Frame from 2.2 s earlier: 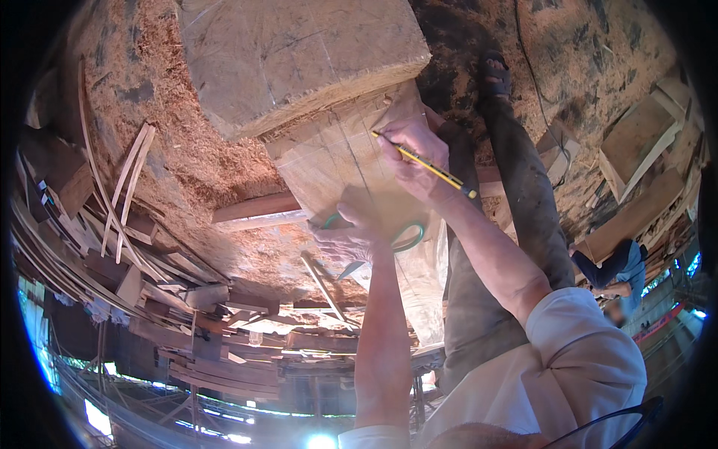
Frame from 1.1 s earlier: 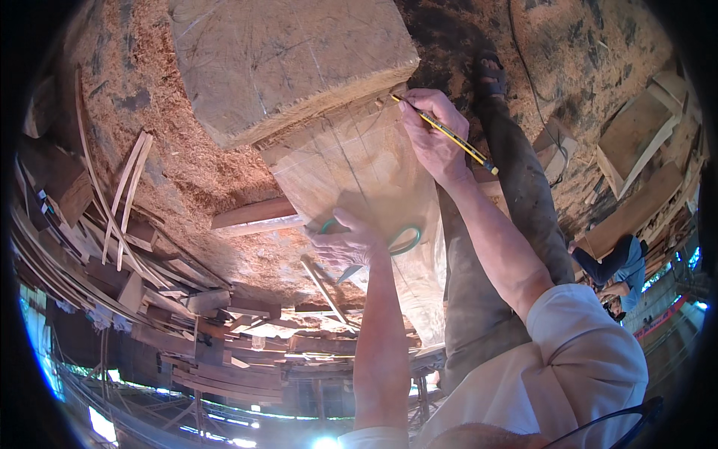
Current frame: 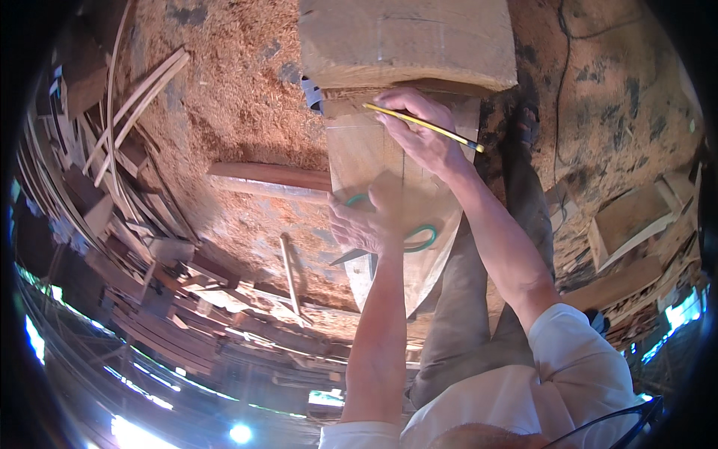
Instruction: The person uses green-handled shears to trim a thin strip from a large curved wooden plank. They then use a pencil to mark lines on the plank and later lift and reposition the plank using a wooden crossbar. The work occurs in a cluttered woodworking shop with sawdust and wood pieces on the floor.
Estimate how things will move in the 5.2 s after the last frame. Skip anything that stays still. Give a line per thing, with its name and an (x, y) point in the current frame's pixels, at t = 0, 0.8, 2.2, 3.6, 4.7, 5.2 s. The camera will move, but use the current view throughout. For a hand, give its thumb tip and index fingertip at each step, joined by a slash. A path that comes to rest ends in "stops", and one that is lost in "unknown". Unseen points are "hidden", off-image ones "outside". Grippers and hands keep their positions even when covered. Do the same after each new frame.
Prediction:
green-handled shears: (377, 241) (366, 248) (380, 251) (557, 381) hidden hidden
yellow and black pencil: (424, 125) (425, 113) (465, 130) hidden hidden hidden
left hand: (373, 180)/(329, 192) (380, 183)/(331, 192) (372, 179)/(326, 190) (506, 285)/(487, 286) unknown
right hand: (385, 115)/(390, 107) (382, 113)/(385, 110) (432, 133)/(434, 130) unknown

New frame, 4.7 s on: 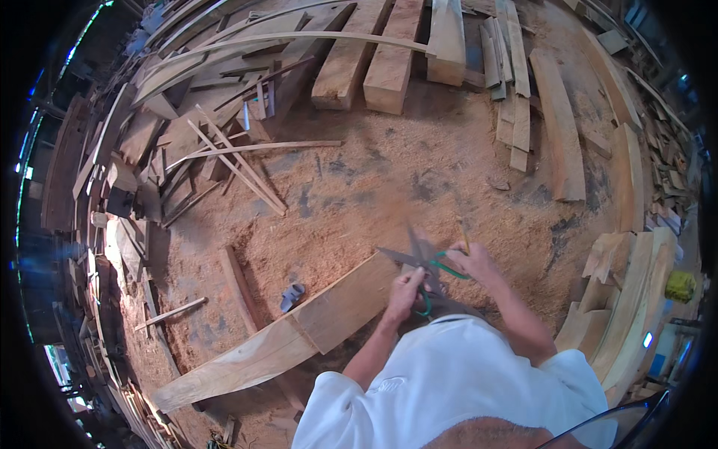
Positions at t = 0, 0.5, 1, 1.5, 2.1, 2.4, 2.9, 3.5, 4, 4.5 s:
green-handled shears: (424, 267) (396, 151) (383, 89) (398, 103) (384, 83) stops
yellow and black pencil: (466, 238) (419, 125) (399, 79) (410, 82) hidden hidden hidden hidden hidden hidden
left hand: (421, 269)/(428, 276) (352, 215)/(357, 221) (359, 222)/(366, 228) (362, 182)/(372, 185) (415, 178)/(420, 173) (384, 201)/(391, 200) (317, 234)/(324, 236) (281, 278)/(286, 273) (269, 259)/(273, 257) (252, 264)/(259, 262)
right hand: (449, 254)/(449, 258) (406, 133)/(409, 139) (393, 85)/(392, 88) (405, 86)/(412, 89) (380, 86)/(382, 88) (343, 105)/(344, 107) (289, 155)/(294, 157) (208, 231)/(212, 230) (189, 257)/(192, 254) (200, 272)/(203, 271)

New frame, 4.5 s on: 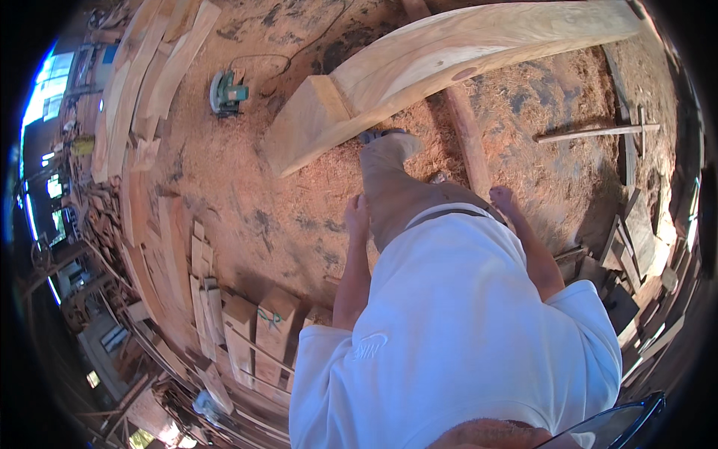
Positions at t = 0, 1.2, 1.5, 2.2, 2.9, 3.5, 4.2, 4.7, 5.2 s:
long wooden lever with crossbar: (597, 132) (597, 132) (597, 132) (597, 132) (597, 132) (593, 123) (650, 120) (659, 72) hidden
left hand: (363, 196)/(363, 196) (333, 172)/(334, 178) (374, 130)/(372, 136) (497, 106)/(488, 110) (543, 128)/(531, 113) (554, 136)/(544, 117) (607, 154)/(601, 145) (580, 39)/(581, 38) unknown
right hand: (491, 191)/(490, 191) (466, 204)/(466, 204) (487, 226)/(485, 227) (554, 181)/(548, 181) (564, 143)/(562, 144) (576, 125)/(574, 129) (628, 125)/(624, 128) (633, 73)/(631, 77) unknown

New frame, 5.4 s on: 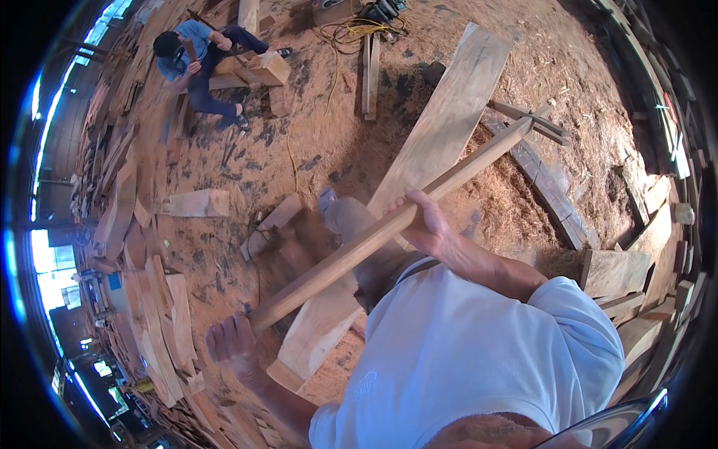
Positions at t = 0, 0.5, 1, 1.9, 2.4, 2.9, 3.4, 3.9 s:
long wooden lever with crossbar: (417, 204) (288, 145) (308, 124) (315, 15) outside (229, 45) (201, 105) (182, 103)
left hand: (239, 309)/(239, 319) (204, 162)/(204, 165) (225, 101)/(225, 99) (254, 12)/outside (182, 101)/(183, 92) (239, 167)/(230, 171) (202, 126)/(192, 125) (292, 208)/(321, 215)
right hand: (407, 189)/(404, 196) (362, 148)/(360, 155) (414, 145)/(397, 147) (368, 75)/(375, 79) (205, 136)/(192, 145) (87, 77)/(76, 91) (90, 56)/(95, 61) (124, 59)/(123, 80)

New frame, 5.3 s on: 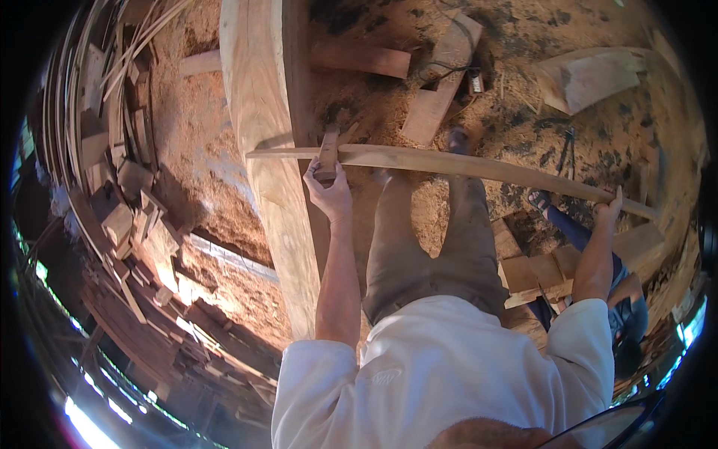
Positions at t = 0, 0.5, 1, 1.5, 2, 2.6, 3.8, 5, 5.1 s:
large curved wooden plank: (269, 135) (269, 135) (269, 135) (269, 135) (269, 135) (269, 135) (269, 135) (172, 325) (175, 328)
long wooden lever with crossbar: (460, 165) (433, 153) (428, 147) (411, 146) (396, 136) (401, 138) (408, 148) (135, 299) (131, 300)
left hand: (338, 165)/(317, 161) (348, 167)/(331, 163) (335, 176)/(315, 175) (290, 171)/(271, 174) (280, 172)/(261, 180) (286, 174)/(263, 180) (456, 152)/(458, 143) (181, 208)/(161, 210) (176, 211)/(157, 211)
right hand: (617, 187)/(613, 189) (574, 163)/(569, 163) (553, 149)/(549, 150) (535, 154)/(531, 156) (533, 133)/(528, 134) (550, 133)/(547, 135) (553, 142)/(551, 144) unknown

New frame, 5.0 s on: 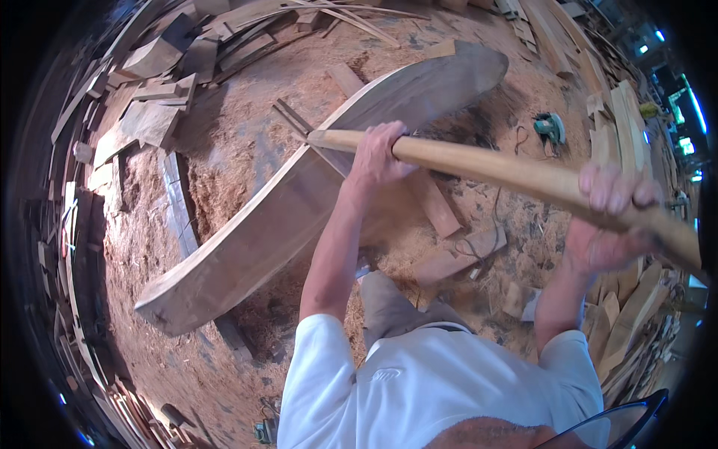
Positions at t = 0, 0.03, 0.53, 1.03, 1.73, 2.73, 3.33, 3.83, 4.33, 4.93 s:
large curved wooden plank: (309, 185) (299, 190) (258, 144) (334, 131) stops
long wooden lever with crossbar: (471, 162) (463, 154) (441, 105) (462, 130) (470, 94) (500, 42) (493, 33) (485, 21) (451, 20) (437, 60)
left hand: (419, 160)/(411, 141) (413, 155)/(403, 135) (370, 124)/(366, 105) (367, 131)/(365, 116) (383, 110)/(385, 106) (471, 58)/(469, 54) (489, 41)/(486, 40) (492, 22)/(488, 21) (462, 13)/(457, 13) (518, 30)/(520, 36)
right hand: (657, 255)/(640, 204) (659, 237)/(637, 190) (587, 96)/(564, 95) (534, 107)/(531, 106) (543, 77)/(550, 87) (543, 28)/(546, 33) (541, 21)/(536, 17) outside outside (464, 20)/(458, 20)

